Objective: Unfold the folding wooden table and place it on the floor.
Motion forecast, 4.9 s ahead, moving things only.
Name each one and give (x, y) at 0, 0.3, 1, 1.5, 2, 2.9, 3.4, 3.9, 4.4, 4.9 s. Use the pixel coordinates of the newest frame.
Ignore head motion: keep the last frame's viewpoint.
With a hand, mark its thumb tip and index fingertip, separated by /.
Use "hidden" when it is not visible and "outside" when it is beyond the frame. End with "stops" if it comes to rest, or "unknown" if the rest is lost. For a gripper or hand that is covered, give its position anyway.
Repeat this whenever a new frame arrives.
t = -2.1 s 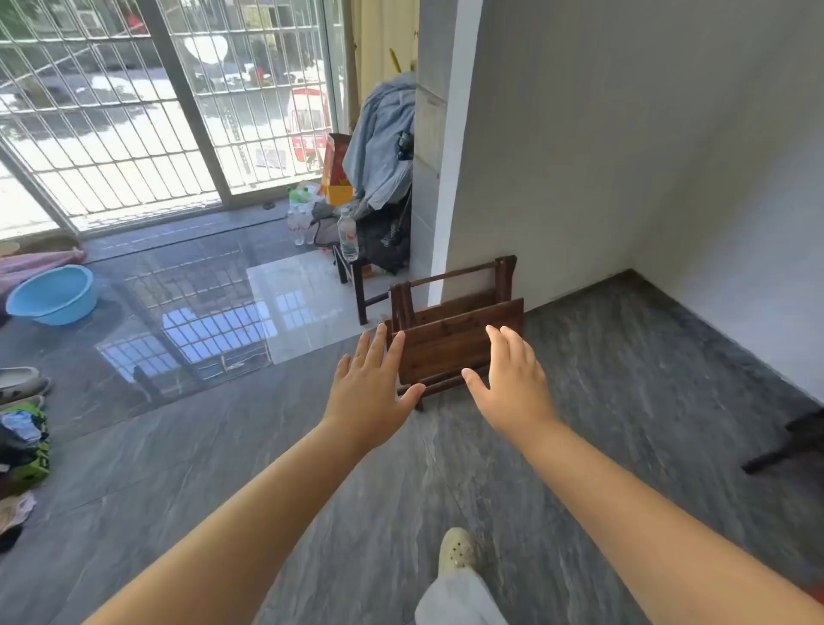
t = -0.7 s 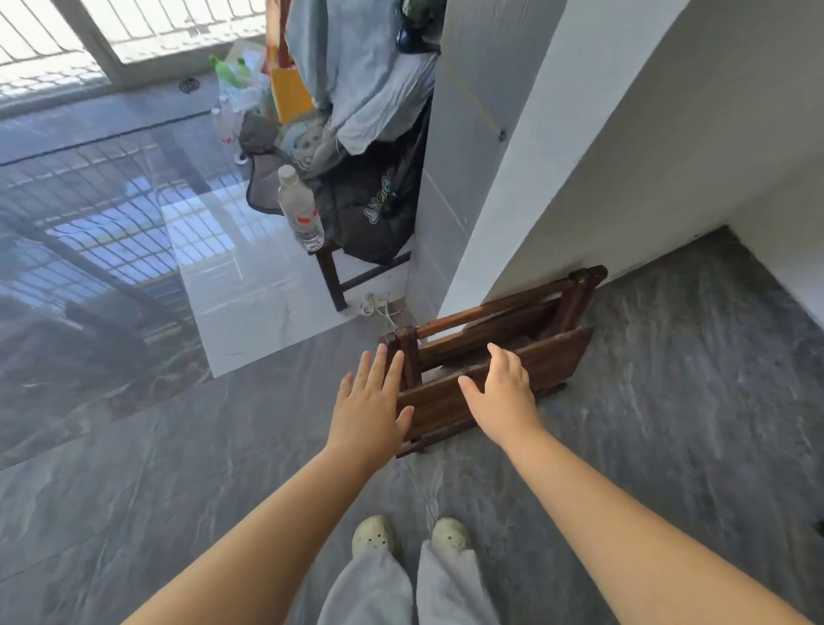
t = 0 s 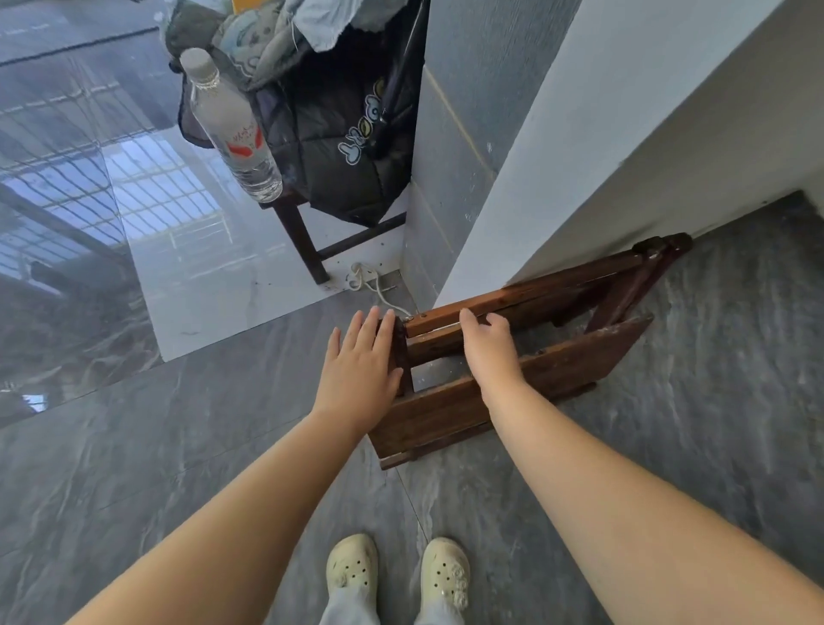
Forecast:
folding wooden table: (521, 350) (525, 348) (517, 390) (541, 427) (580, 442) outside outside outside outside outside
left hand: (401, 358)/(390, 304) (394, 358)/(389, 316) (403, 518)/(399, 480) outside/(459, 597) outside outside outside outside outside outside
right hand: (466, 308)/(486, 310) (459, 306)/(458, 310) (458, 428)/(456, 418) (510, 528)/(503, 510) (572, 612)/(568, 576) outside outside outside outside outside

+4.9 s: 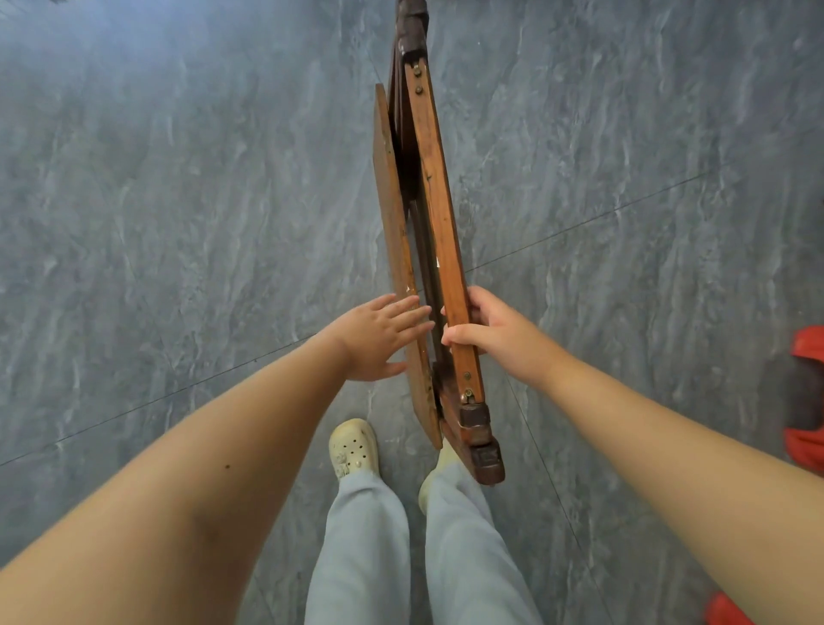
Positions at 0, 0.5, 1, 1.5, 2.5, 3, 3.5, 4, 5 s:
folding wooden table: (427, 251) (435, 255) (392, 261) (283, 271) (246, 264) (201, 267) (140, 295) (138, 324) (232, 293)
left hand: (412, 362)/(433, 316) (405, 335)/(434, 318) (371, 337)/(386, 324) (315, 364)/(293, 347) (341, 354)/(277, 345) (296, 345)/(233, 352) (240, 361)/(178, 373) (243, 386)/(182, 398) (327, 360)/(279, 379)
right hand: (441, 327)/(437, 299) (453, 324)/(444, 306) (441, 327)/(433, 313) (417, 332)/(411, 316) (415, 297)/(455, 220) (383, 303)/(407, 228) (331, 314)/(351, 239) (328, 329)/(338, 255) (357, 305)/(364, 256)

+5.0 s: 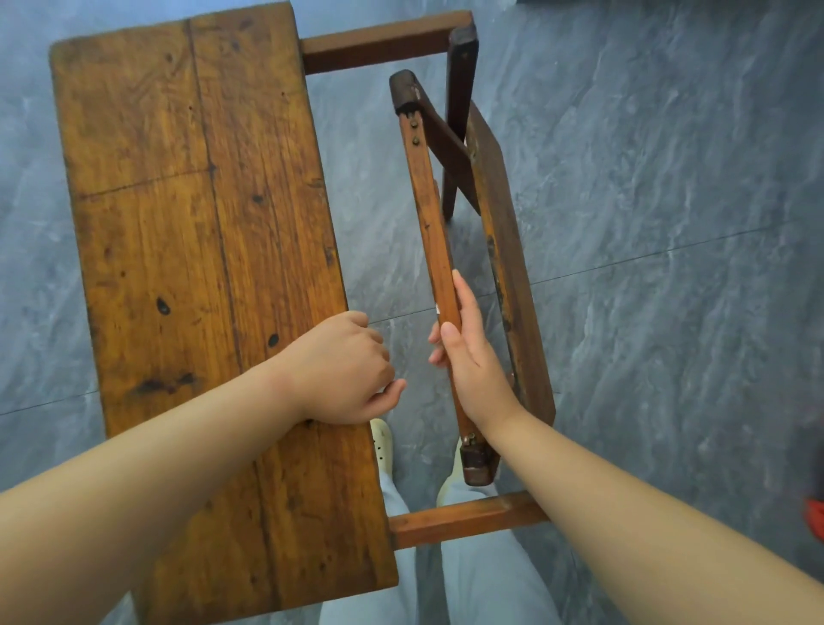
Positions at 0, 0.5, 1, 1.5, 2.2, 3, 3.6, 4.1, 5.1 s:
folding wooden table: (322, 290) (324, 297) (348, 291) (404, 278) (424, 275) (404, 277) (443, 274) (520, 255) (557, 253)
left hand: (403, 370)/(353, 382) (401, 376)/(349, 390) (427, 375)/(382, 386) (497, 369)/(510, 338) (485, 356)/(509, 335) (487, 351)/(511, 327) (505, 352)/(510, 334) (526, 345)/(531, 328) (531, 330)/(508, 329)
right hand: (440, 319)/(452, 271) (427, 314)/(425, 275) (433, 302)/(429, 269) (518, 283)/(488, 264) (525, 285)/(501, 262) (574, 343)/(540, 326) (606, 353)/(580, 330) (662, 366)/(661, 329) (610, 330)/(640, 336)

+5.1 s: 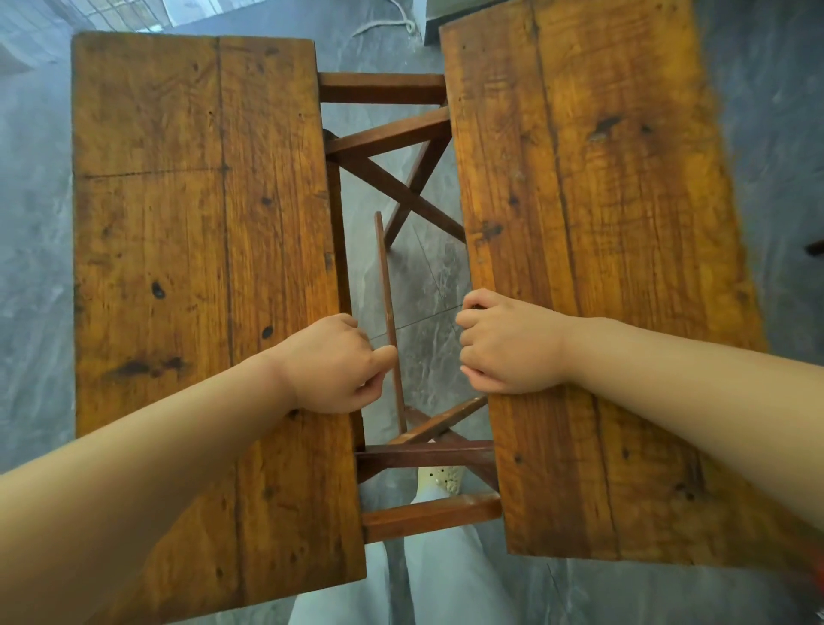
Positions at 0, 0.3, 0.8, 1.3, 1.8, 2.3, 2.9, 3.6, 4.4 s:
folding wooden table: (406, 296) (356, 294) (270, 303) (265, 317) (268, 331) (261, 325) (255, 335) (251, 339) (266, 359)
left hand: (384, 369)/(371, 369) (353, 364)/(336, 361) (297, 367)/(258, 375) (295, 412)/(274, 392) (319, 416)/(286, 398) (317, 416)/(301, 387) (298, 427)/(312, 382) (273, 439)/(271, 383) (261, 458)/(167, 443)
right hand: (459, 359)/(495, 359) (408, 354)/(450, 350) (350, 376)/(383, 348) (367, 407)/(371, 351) (349, 420)/(352, 358) (327, 421)/(329, 369) (340, 408)/(314, 383) (366, 408)/(333, 377) (407, 393)/(471, 329)

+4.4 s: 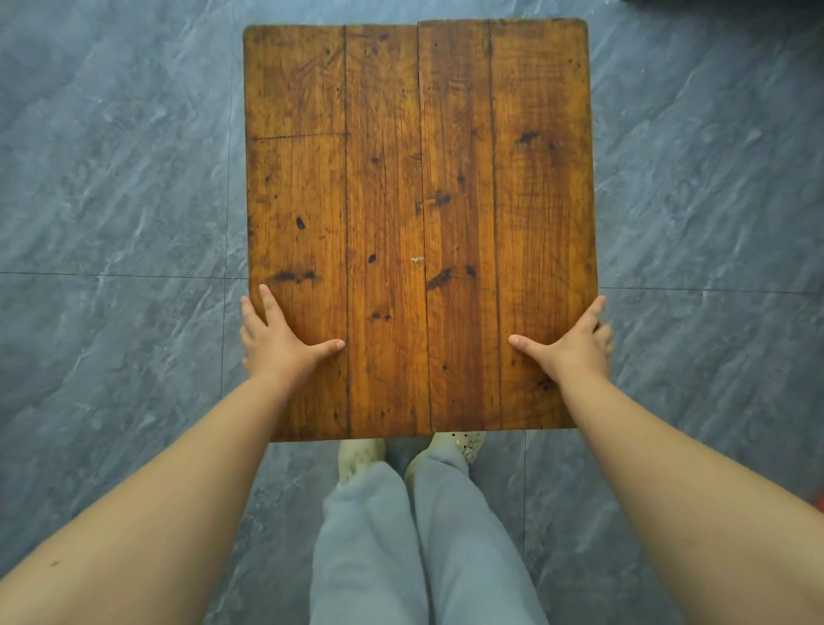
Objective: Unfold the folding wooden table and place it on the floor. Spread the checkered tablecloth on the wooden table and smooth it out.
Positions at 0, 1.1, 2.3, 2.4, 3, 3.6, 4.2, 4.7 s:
folding wooden table: (422, 229) (421, 452) hidden hidden hidden hidden hidden hidden
left hand: (344, 339)/(259, 285) (334, 497)/(254, 441) unknown
right hand: (511, 336)/(606, 298) (508, 495)/(604, 462) unknown

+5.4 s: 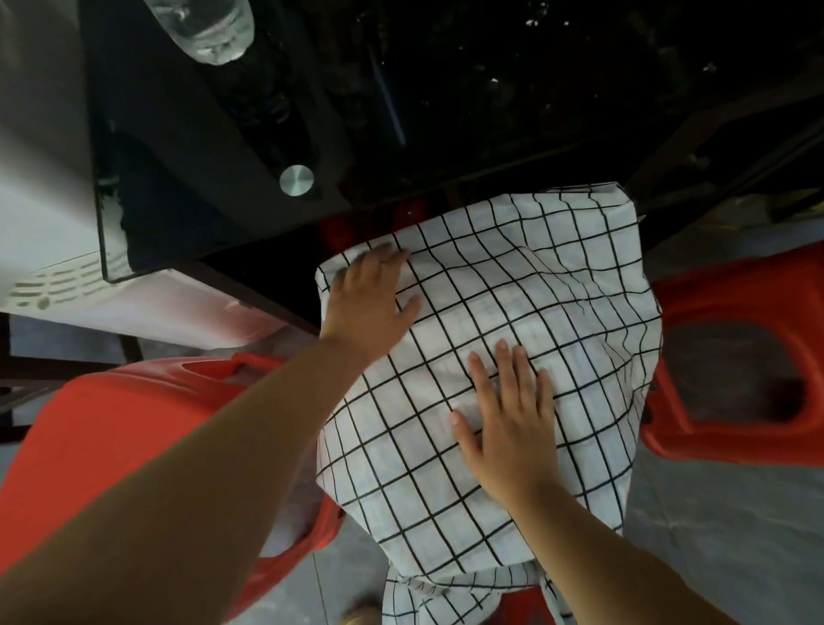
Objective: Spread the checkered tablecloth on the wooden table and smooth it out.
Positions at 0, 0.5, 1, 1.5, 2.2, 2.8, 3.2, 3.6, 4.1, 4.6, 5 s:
white checkered tablecloth: (487, 380) (487, 380) (486, 383) (477, 407) (481, 410) (488, 389) (480, 399) (462, 446) (417, 591) outside hidden
left hand: (418, 295)/(402, 248) (397, 266)/(369, 225) (388, 264)/(370, 234) (393, 320)/(406, 293) (378, 313)/(389, 287) (376, 290)/(353, 269) (358, 291)/(358, 277) (342, 394)/(352, 365) unknown
right hand: (455, 411)/(481, 355) (458, 409)/(481, 354) (458, 411)/(481, 354) (456, 411)/(478, 355) (451, 318)/(460, 267) (449, 367)/(467, 320) (452, 366)/(467, 321) (450, 365)/(430, 281) outside unknown

